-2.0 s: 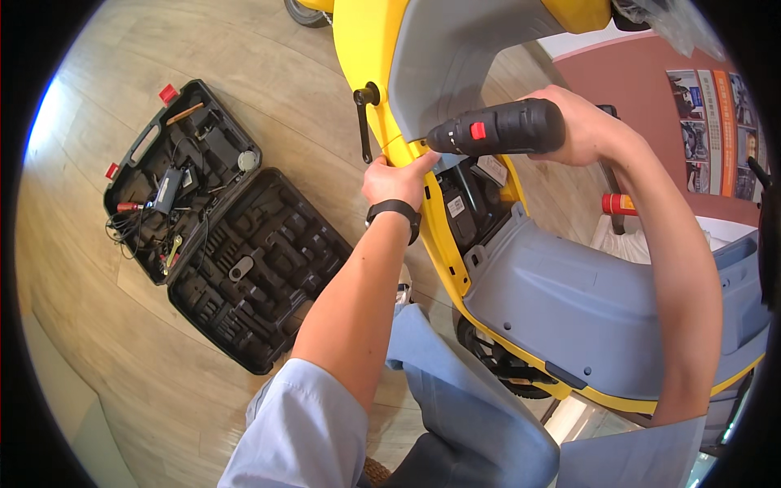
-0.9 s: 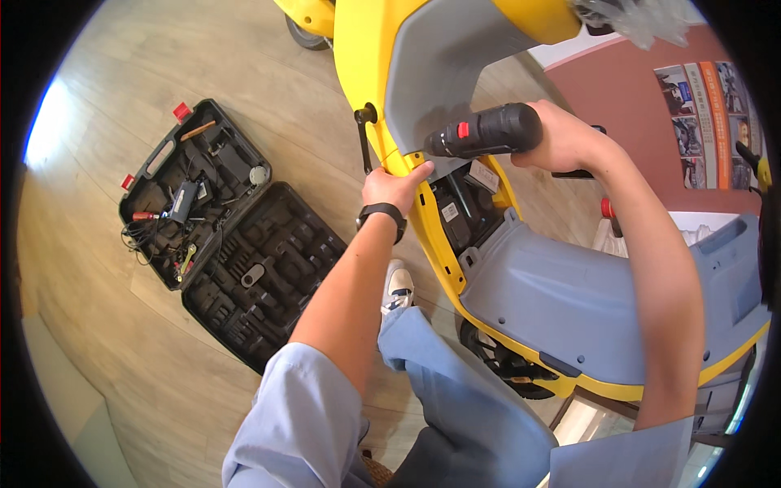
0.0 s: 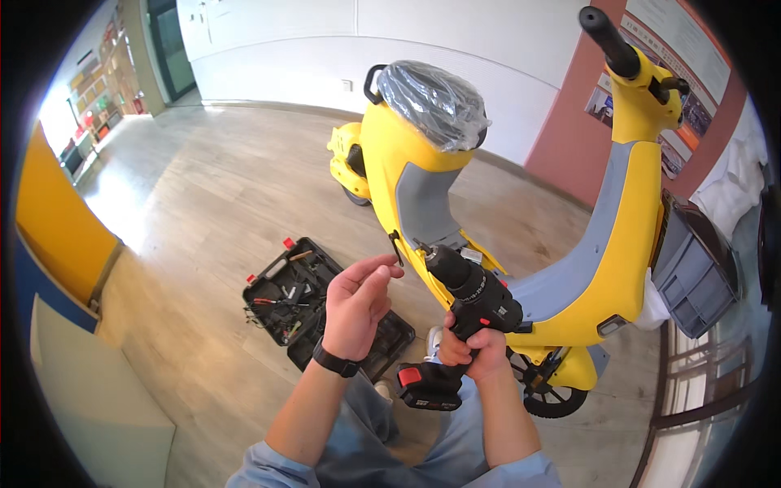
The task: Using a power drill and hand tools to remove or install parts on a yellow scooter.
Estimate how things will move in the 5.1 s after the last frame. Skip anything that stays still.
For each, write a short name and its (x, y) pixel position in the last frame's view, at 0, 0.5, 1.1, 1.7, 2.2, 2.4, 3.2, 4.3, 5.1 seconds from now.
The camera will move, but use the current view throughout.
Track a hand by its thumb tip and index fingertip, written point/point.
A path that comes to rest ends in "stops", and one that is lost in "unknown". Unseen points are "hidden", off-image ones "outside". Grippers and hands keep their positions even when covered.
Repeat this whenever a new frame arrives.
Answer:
black cordless power drill: (478, 299) (482, 304) (459, 268) (428, 258) (415, 251) (433, 255) (450, 261) (453, 244) (453, 239)
left hand: (380, 267)/(392, 257) (423, 267)/(422, 250) (305, 280)/(315, 303) (315, 389)/(312, 366) (293, 378)/(315, 383) (336, 377)/(353, 373) (382, 293)/(390, 297) (458, 266)/(467, 263) (459, 259)/(467, 260)
right hand: (477, 342)/(447, 320) (483, 349)/(448, 328) (448, 305)/(422, 285) (414, 282)/(392, 268) (396, 273)/(379, 263) (420, 278)/(400, 266) (439, 278)/(440, 273) (451, 257)/(457, 250) (453, 254)/(457, 250)

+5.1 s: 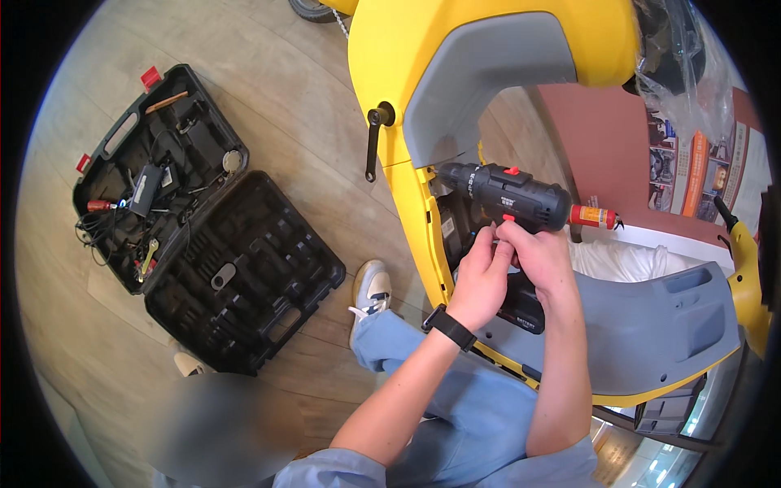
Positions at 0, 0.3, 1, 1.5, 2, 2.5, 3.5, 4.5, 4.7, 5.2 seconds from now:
black cordless power drill: (510, 196) (512, 192) (516, 183) (516, 181) (521, 182) (518, 179) (530, 175) (517, 184) stops
left hand: (506, 240)/(506, 236) (515, 238)/(516, 235) (522, 228)/(531, 229) (523, 227)/(531, 230) (432, 194)/(403, 198) (438, 191)/(405, 194) (441, 189)/(401, 193) (434, 180)/(400, 196) stops
right hand: (504, 229)/(504, 217) (514, 224)/(514, 209) (518, 214)/(517, 202) (520, 214)/(518, 202) (520, 218)/(520, 210) (520, 216)/(515, 208) (529, 217)/(523, 209) (520, 217)/(522, 201) (520, 216)/(521, 198) (520, 217)/(523, 208)

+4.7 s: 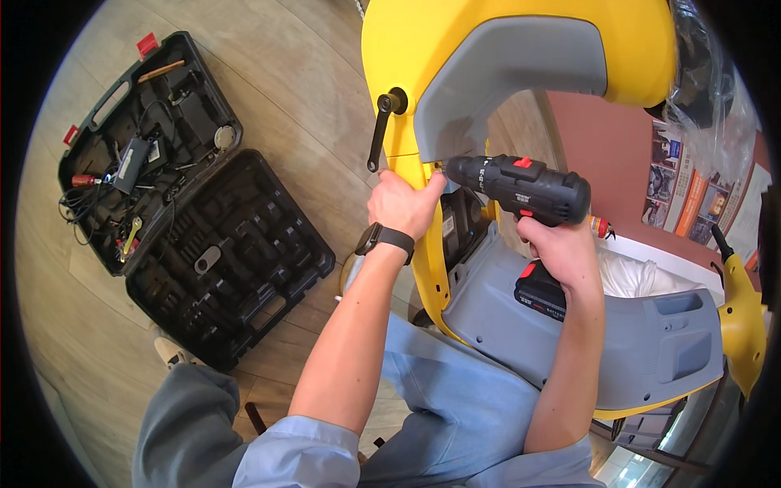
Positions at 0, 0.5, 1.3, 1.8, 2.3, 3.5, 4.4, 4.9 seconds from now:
black cordless power drill: (526, 189) (528, 188) (482, 220) (215, 273) (234, 274) (296, 249) (293, 247) (303, 241)
left hand: (436, 175)/(398, 188) (440, 176)/(398, 187) (423, 270)/(457, 242) (171, 314)/(266, 252) (186, 299)/(249, 243) (249, 252)/(306, 231) (246, 248)/(302, 229) (258, 246)/(313, 229)
right hand: (524, 224)/(526, 204) (524, 224)/(527, 215) (459, 282)/(491, 242) (441, 302)/(425, 243) (457, 193)/(454, 199) (412, 166)/(433, 174) (423, 166)/(439, 171) (411, 162)/(428, 177)

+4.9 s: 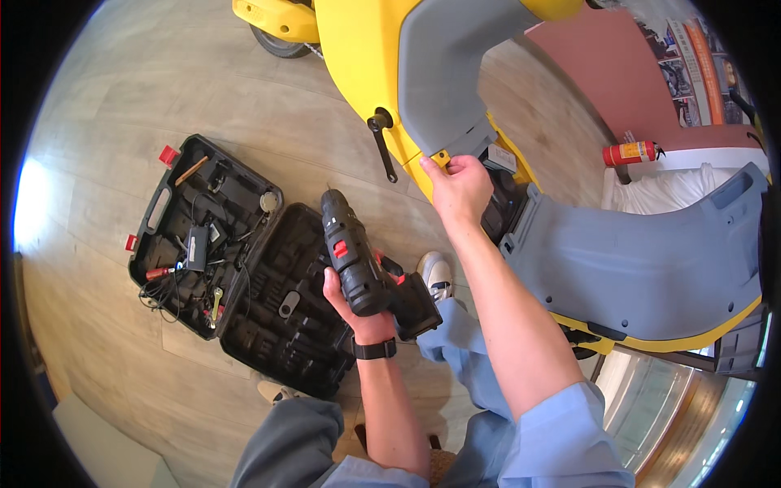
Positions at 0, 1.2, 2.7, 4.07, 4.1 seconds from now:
black cordless power drill: (356, 259) (575, 161) (572, 169) (537, 157) (537, 157)
left hand: (319, 273)/(363, 247) (561, 207)/(526, 196) (471, 142)/(493, 131) (461, 155)/(471, 142) (461, 155)/(471, 142)
right hand: (426, 161)/(448, 168) (600, 243)/(557, 205) (566, 197)/(573, 179) (532, 181)/(536, 168) (531, 181)/(535, 168)

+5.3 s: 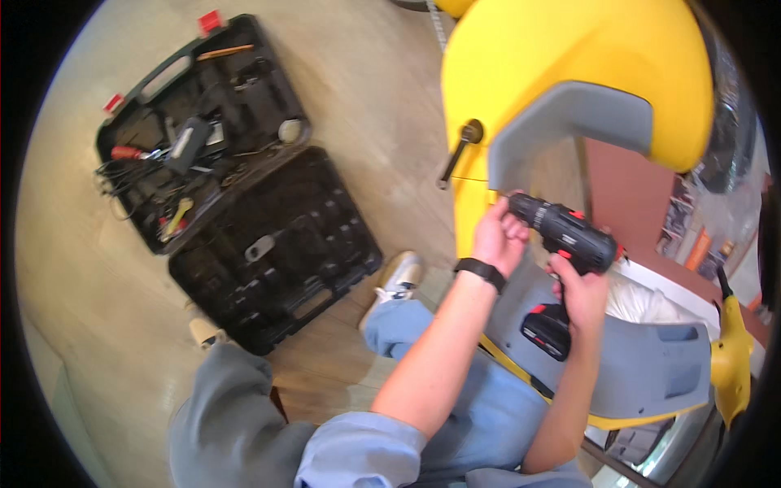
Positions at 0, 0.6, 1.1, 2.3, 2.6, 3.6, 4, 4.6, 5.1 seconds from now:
black cordless power drill: (569, 237) (574, 237) (556, 241) (605, 279) (592, 273) (609, 285) (574, 264) (554, 261) (552, 268)
left hand: (504, 197)/(518, 193) (515, 196)/(528, 191) (501, 195)/(512, 193) (458, 204)/(463, 221) (467, 206)/(474, 222) (470, 234)/(471, 223) (458, 226)/(457, 227) (371, 203)/(430, 183) (409, 206)/(430, 191)
right hand: (557, 258)/(565, 248) (564, 254)/(571, 248) (542, 261)/(551, 254) (592, 286)/(586, 281) (577, 286)/(574, 278) (597, 295)/(594, 290) (558, 285)/(562, 278) (532, 290)/(550, 274) (533, 298)/(545, 283)

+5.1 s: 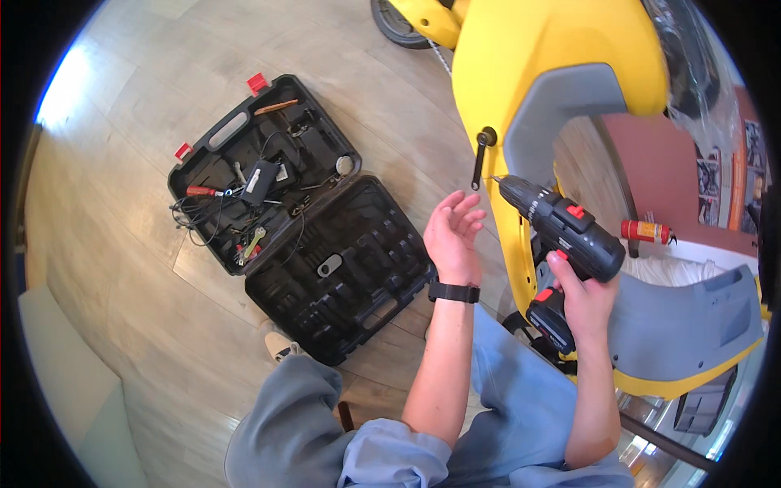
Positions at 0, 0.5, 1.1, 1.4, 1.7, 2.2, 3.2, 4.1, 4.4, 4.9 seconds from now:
black cordless power drill: (566, 229) (577, 239) (599, 311) (582, 319) (544, 326) (532, 330) (528, 349) (521, 353) (518, 356) (485, 384)
small dark screws: hidden hidden hidden hidden hidden hidden hidden (279, 254) (282, 260) (331, 283)
left hand: (444, 207)/(460, 193) (443, 227)/(452, 228) (232, 285)/(229, 293) (241, 287)/(238, 272) (257, 265)/(253, 242) (250, 258)/(250, 246) (252, 236)/(251, 239) (250, 239)/(299, 221) (248, 244)/(300, 224) (319, 281)/(327, 275)
right hand: (555, 258)/(564, 245) (570, 267)/(581, 252) (582, 322)/(581, 315) (552, 333)/(557, 323) (538, 354)/(550, 338) (528, 361)/(542, 343) (527, 377)/(550, 354) (523, 390)/(550, 345) (522, 391)/(546, 350) (501, 389)/(509, 369)

